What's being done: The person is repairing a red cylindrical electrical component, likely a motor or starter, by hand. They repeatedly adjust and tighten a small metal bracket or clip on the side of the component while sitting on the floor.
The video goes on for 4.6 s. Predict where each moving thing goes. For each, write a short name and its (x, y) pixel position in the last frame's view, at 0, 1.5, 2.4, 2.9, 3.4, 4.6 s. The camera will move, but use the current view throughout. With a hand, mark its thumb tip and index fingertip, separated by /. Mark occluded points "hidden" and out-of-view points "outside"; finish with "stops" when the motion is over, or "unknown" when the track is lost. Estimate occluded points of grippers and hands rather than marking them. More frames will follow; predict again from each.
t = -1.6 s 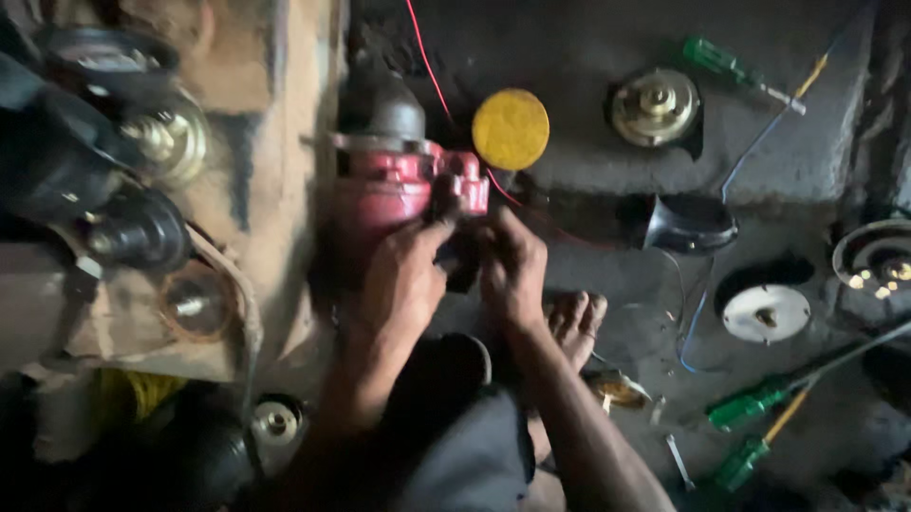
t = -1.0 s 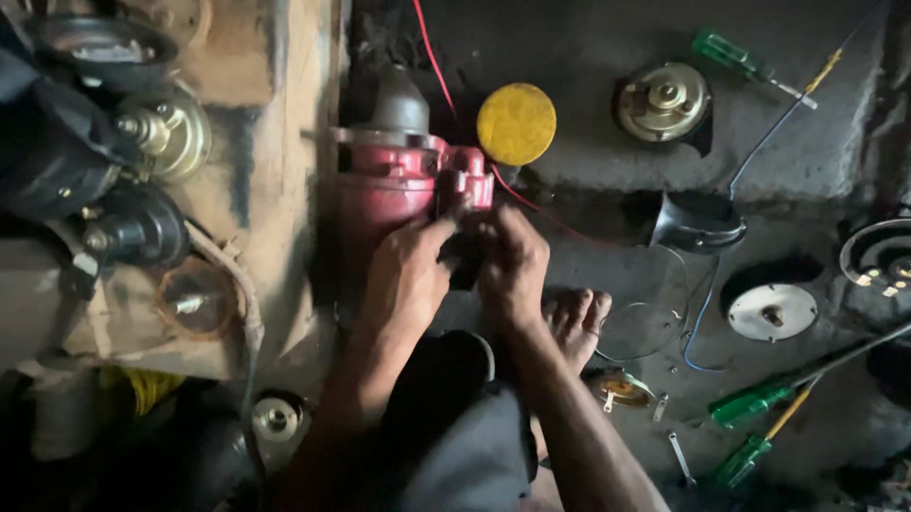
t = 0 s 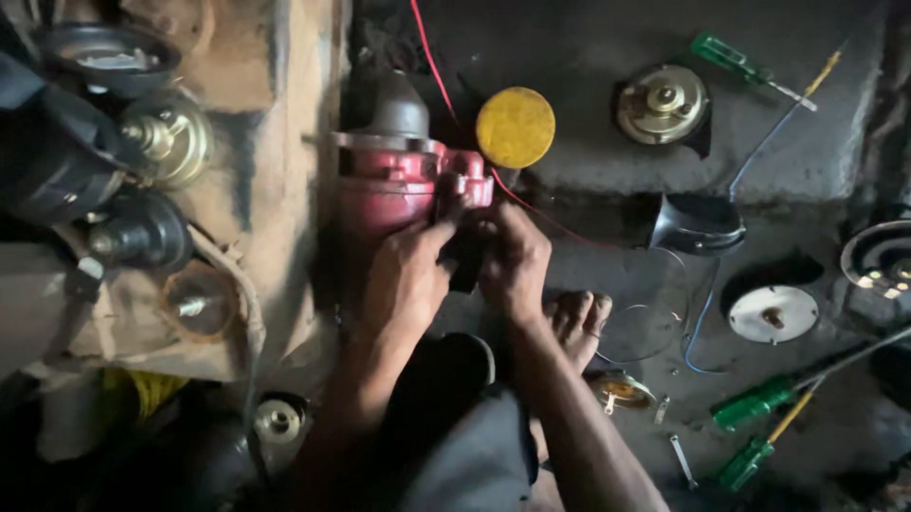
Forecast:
left hand: (448, 260)/(459, 216) (461, 267)/(467, 200) (467, 266)/(470, 197) (464, 269)/(468, 201) (430, 260)/(465, 201) (434, 267)/(466, 203)
right hand: (488, 245)/(483, 242) (502, 280)/(489, 276) (490, 261)/(493, 253) (487, 257)/(492, 249) (484, 253)/(484, 238) (480, 257)/(478, 238)

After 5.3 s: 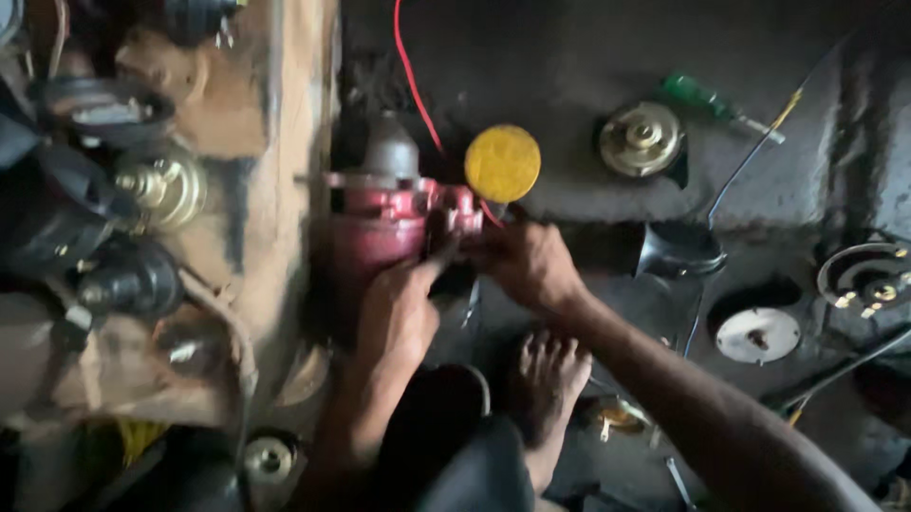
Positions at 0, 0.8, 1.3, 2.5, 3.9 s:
left hand: (418, 289)/(451, 237) (434, 296)/(457, 242) (436, 297)/(460, 238) (457, 293)/(461, 238) (445, 297)/(462, 236)

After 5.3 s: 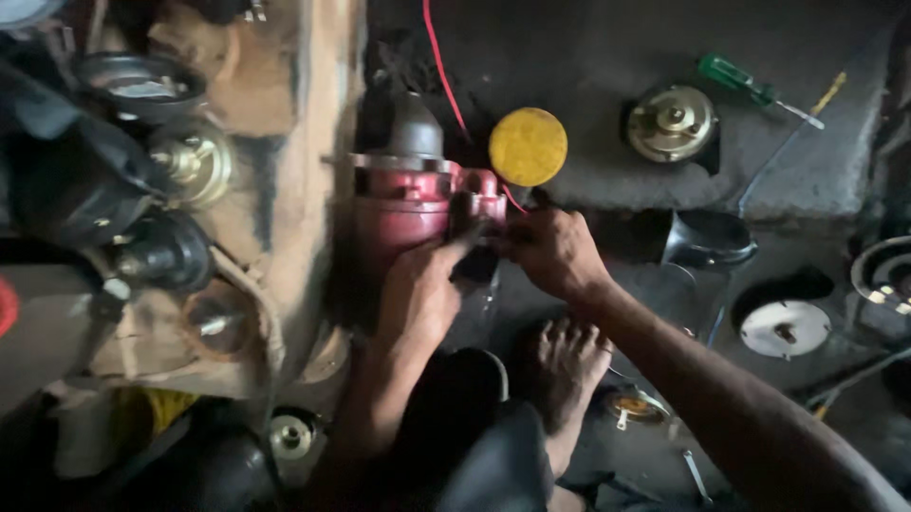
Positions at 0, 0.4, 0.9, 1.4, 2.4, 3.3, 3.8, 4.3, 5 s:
left hand: (447, 269)/(479, 220) (452, 282)/(478, 226) (446, 270)/(478, 220) (456, 283)/(479, 226) (444, 272)/(476, 226) (446, 275)/(484, 223) (474, 282)/(483, 223) (472, 289)/(481, 225) (462, 282)/(481, 218)

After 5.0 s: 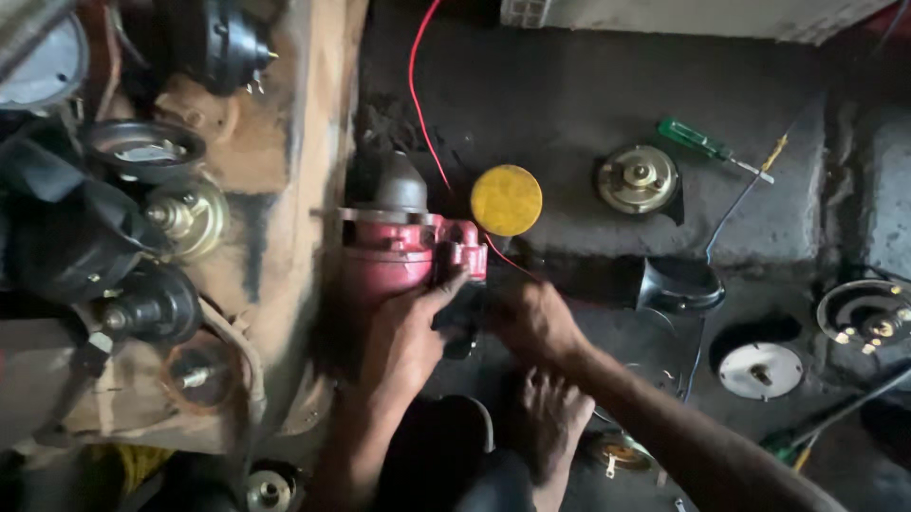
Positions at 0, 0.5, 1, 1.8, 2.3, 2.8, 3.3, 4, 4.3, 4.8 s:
small metal contact strip: hidden hidden hidden hidden (487, 326) (539, 391) outside (664, 497) outside (641, 476)
left hand: (449, 328)/(466, 265) (456, 331)/(466, 265) (428, 325)/(460, 273) (451, 324)/(463, 268) (462, 332)/(467, 266) (469, 334)/(466, 262) (462, 321)/(456, 257) outside/(644, 451) outside/(666, 499) (599, 495)/(599, 467)
right hand: (484, 316)/(480, 299) (494, 324)/(496, 314) (480, 310)/(484, 301) (492, 307)/(489, 293) (494, 327)/(501, 318) (637, 417)/(639, 393) (707, 477)/(724, 450) (720, 481)/(741, 449) (693, 481)/(717, 440) (678, 474)/(715, 448)

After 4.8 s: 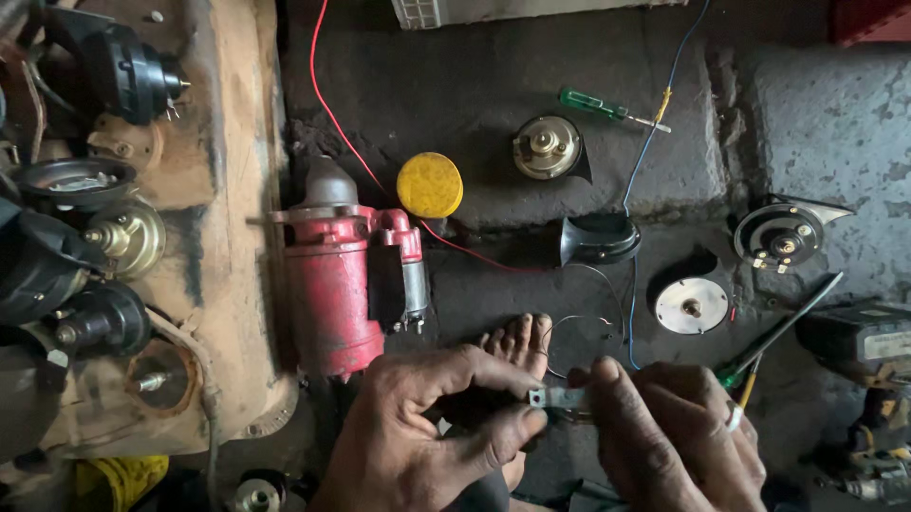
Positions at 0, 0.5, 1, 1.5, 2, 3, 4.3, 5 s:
small metal contact strip: (559, 398) (557, 399) (428, 337) (356, 301) (354, 293) hidden hidden hidden
black sandpaper piece: (386, 283) (386, 283) (386, 283) (383, 281) (414, 273) (424, 320) (408, 309) (426, 298)
left hand: (525, 421)/(527, 400) (525, 421)/(532, 393) (411, 324)/(425, 321) (354, 305)/(350, 294) (352, 299)/(358, 291) (435, 324)/(431, 317) (453, 338)/(452, 304) (420, 321)/(414, 296)
right hand: (599, 395)/(607, 356) (583, 395)/(595, 359) (462, 364)/(466, 349) (409, 298)/(425, 293) (468, 309)/(466, 299) (473, 329)/(471, 325) (453, 350)/(460, 303) (466, 325)/(464, 300)

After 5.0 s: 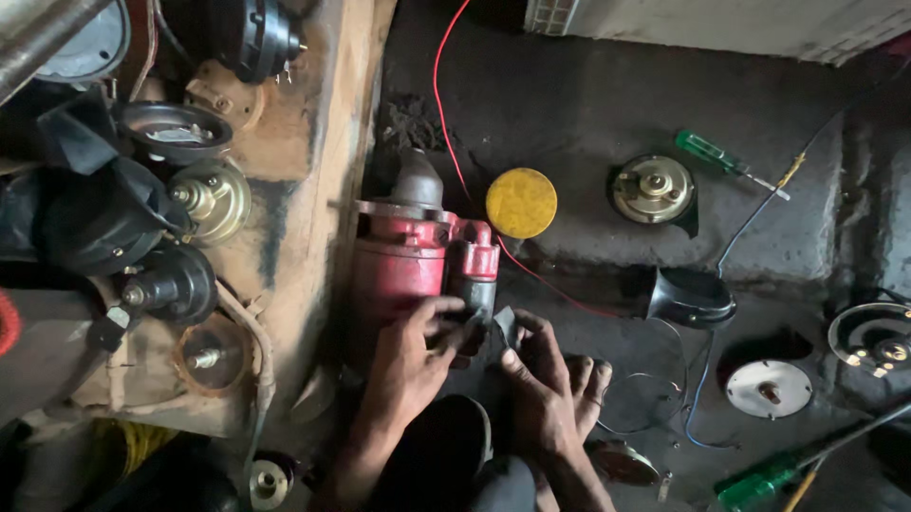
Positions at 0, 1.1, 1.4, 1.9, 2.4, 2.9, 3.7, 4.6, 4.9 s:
black sandpaper piece: (503, 329) (484, 327) (481, 323) (479, 323) (485, 315) (480, 314) (480, 322) stops
left hand: (463, 333)/(461, 305) (467, 327)/(464, 315) (458, 327)/(460, 321) (467, 313)/(459, 313) stops
right hand: (510, 349)/(511, 321) (496, 323)/(503, 323) (491, 312)/(497, 317) (494, 311)/(499, 316) (500, 311)/(502, 316) (492, 307)/(502, 315) (494, 309)/(506, 318) (491, 313)/(504, 321) (490, 315)/(506, 328)

